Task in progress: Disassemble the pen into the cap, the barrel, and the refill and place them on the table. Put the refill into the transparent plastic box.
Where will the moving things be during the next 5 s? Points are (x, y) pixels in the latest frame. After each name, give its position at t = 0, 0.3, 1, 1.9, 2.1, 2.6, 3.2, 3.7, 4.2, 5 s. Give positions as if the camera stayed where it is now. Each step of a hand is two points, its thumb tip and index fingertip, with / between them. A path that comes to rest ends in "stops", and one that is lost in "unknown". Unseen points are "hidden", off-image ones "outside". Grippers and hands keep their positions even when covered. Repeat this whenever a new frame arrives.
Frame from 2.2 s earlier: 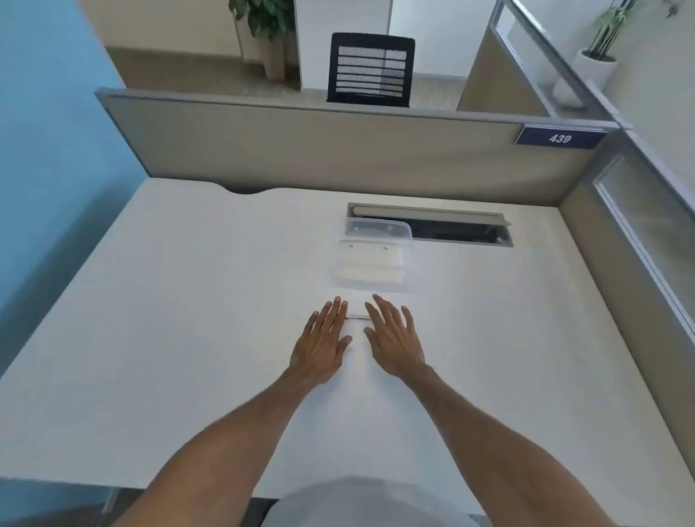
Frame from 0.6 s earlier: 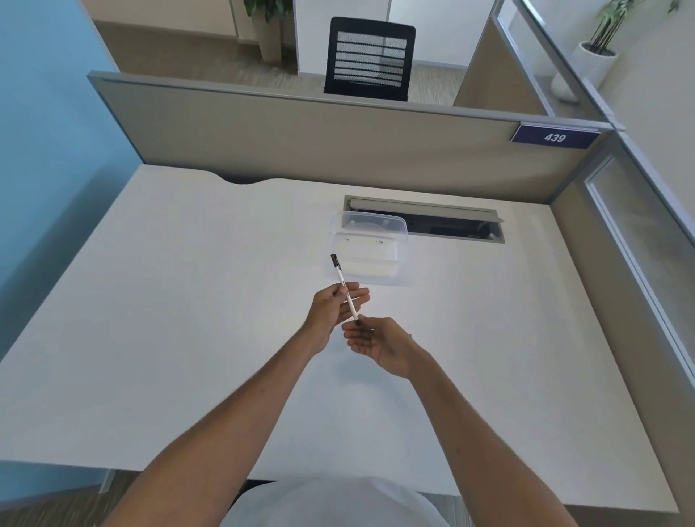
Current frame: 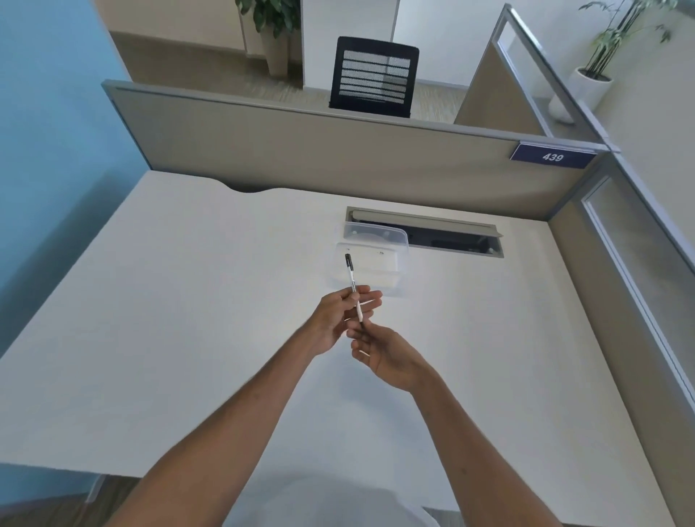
white pen barrel with black tip: (354, 288) (354, 295) (357, 299) (345, 301) (341, 302) (336, 306) (324, 314) (321, 320) (318, 320) (320, 308)
short black pen cap: hidden hidden hidden hidden hidden hidden (359, 335) (388, 319) stops
left hand: (358, 296)/(370, 294) (359, 303)/(368, 300) (358, 306)/(370, 302) (349, 306)/(360, 305) (345, 308)/(352, 307) (341, 311)/(349, 309) (327, 313)/(330, 311) (322, 321)/(327, 316) (319, 322)/(326, 317) (325, 311)/(326, 311)
right hand: (361, 322)/(347, 328) (368, 323)/(364, 342) (364, 334)/(350, 342) (361, 328)/(348, 344) (361, 329)/(355, 348) (367, 336)/(366, 350) (367, 341)/(364, 341) (397, 328)/(394, 329) (389, 325)/(395, 326) (383, 333)/(377, 333)

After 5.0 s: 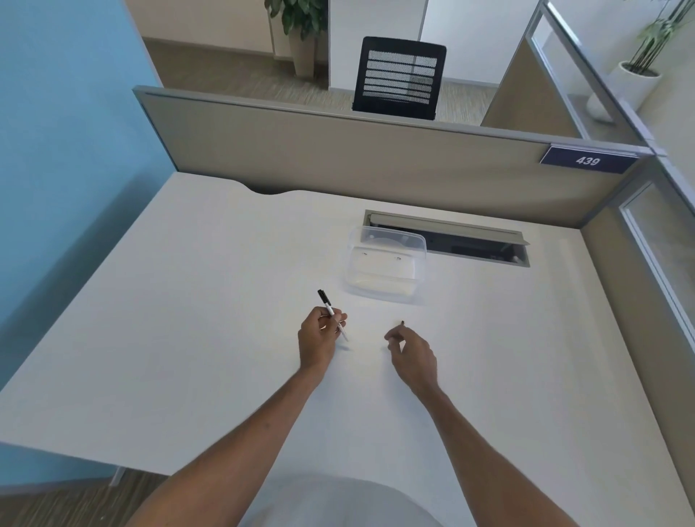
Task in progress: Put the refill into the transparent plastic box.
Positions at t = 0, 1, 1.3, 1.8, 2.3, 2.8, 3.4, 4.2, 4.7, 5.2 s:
white pen barrel with black tip: (332, 314) (337, 307) (344, 327) (328, 300) (306, 303) (309, 327) (315, 319) (317, 291) (323, 300) (340, 319)
thin dark pen refill: hidden hidden hidden (347, 340) (351, 348) (348, 342) (354, 312) (371, 252) (353, 259) (353, 259)
left hand: (337, 317)/(338, 317) (341, 311)/(339, 314) (346, 329)/(345, 332) (330, 299)/(333, 302) (310, 304)/(315, 301) (310, 327)/(318, 327) (316, 319)/(324, 317) (318, 291)/(326, 290) (324, 299)/(331, 298) (342, 319)/(349, 316)
right hand: (396, 342)/(390, 342) (406, 345)/(400, 346) (406, 345)/(399, 345) (407, 348)/(400, 349) (387, 342)/(378, 344) (348, 343)/(357, 342) (360, 320)/(360, 321) (377, 253)/(379, 254) (400, 246)/(394, 251) (439, 335)/(433, 337)

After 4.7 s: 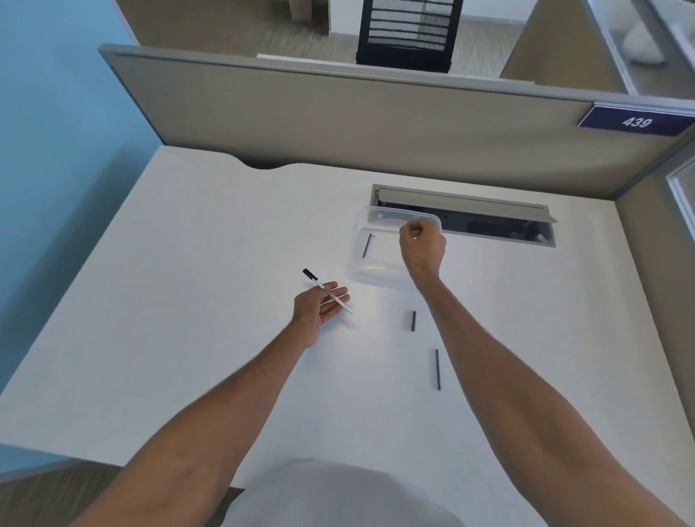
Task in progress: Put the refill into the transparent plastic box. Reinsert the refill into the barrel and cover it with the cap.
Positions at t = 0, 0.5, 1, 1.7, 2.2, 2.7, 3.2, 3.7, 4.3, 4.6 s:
white pen barrel with black tip: (328, 291) (348, 313) (366, 332) (366, 335) (354, 318) (337, 309) (337, 312) (341, 313) (343, 307) (340, 312)
thin dark pen refill: (438, 369) (438, 369) (438, 369) (437, 363) (408, 336) (379, 336) (375, 337) (374, 331) hidden hidden
left hand: (329, 291)/(337, 288) (349, 314)/(357, 309) (369, 335)/(377, 329) (372, 342)/(374, 330) (359, 319)/(362, 315) (343, 310)/(343, 307) (343, 313)/(344, 310) (346, 313)/(346, 309) (345, 306)/(345, 299) (345, 313)/(345, 307)
right hand: (413, 232)/(406, 238) (455, 330)/(448, 331) (446, 367)/(451, 373) (444, 372)/(443, 372) (415, 343)/(413, 339) (387, 343)/(384, 338) (380, 342)/(377, 338) (369, 334)/(364, 330) (377, 330)/(369, 313) (413, 333)/(396, 315)

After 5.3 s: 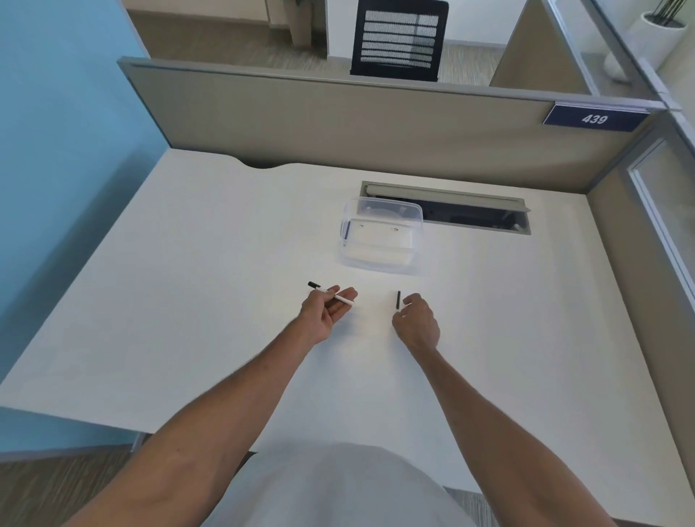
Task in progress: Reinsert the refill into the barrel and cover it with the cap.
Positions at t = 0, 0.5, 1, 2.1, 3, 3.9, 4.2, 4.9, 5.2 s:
white pen barrel with black tip: (331, 294) (333, 288) (331, 288) (324, 286) (326, 282) (347, 288) (371, 298) (403, 308) (409, 313)
short black pen cap: (399, 300) (399, 298) (382, 294) (354, 297) (360, 299) hidden hidden (434, 283) (444, 287)
left hand: (333, 296)/(339, 290) (336, 288)/(340, 283) (331, 292)/(338, 283) (325, 288)/(330, 280) (335, 284)/(336, 283) (342, 283)/(341, 285) (358, 301)/(362, 300) (387, 328)/(390, 327) (381, 310)/(392, 330)
right hand: (404, 316)/(407, 304) (402, 308)/(409, 308) (392, 304)/(392, 303) (366, 303)/(369, 303) (369, 307)/(369, 296) (380, 298)/(382, 298) (401, 291)/(400, 293) (436, 275)/(417, 298) (436, 283)/(435, 305)

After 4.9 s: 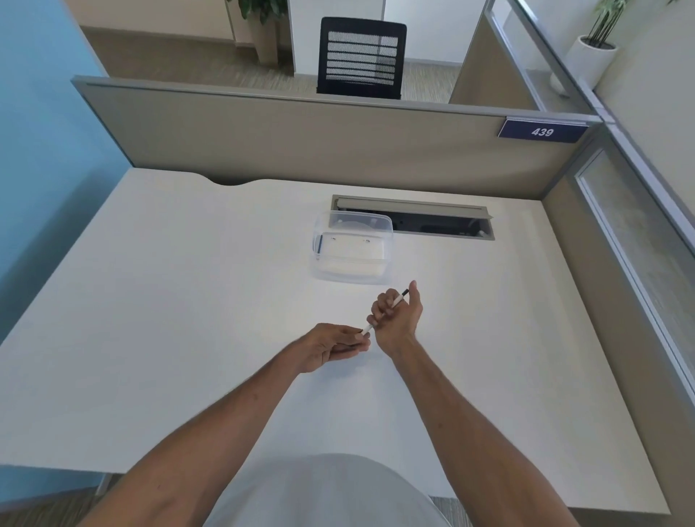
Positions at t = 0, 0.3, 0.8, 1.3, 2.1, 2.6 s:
white pen barrel with black tip: (378, 318) (384, 323) (383, 325) (376, 321) (344, 314) (349, 314)
left hand: (363, 339)/(366, 338) (356, 322)/(369, 341) (350, 319)/(365, 339) (354, 332)/(363, 340) (317, 322)/(325, 317) (320, 316)/(325, 312)
right hand: (407, 284)/(391, 307) (408, 291)/(408, 313) (409, 296)/(409, 314) (402, 286)/(396, 308) (375, 317)/(368, 313) (378, 323)/(369, 315)

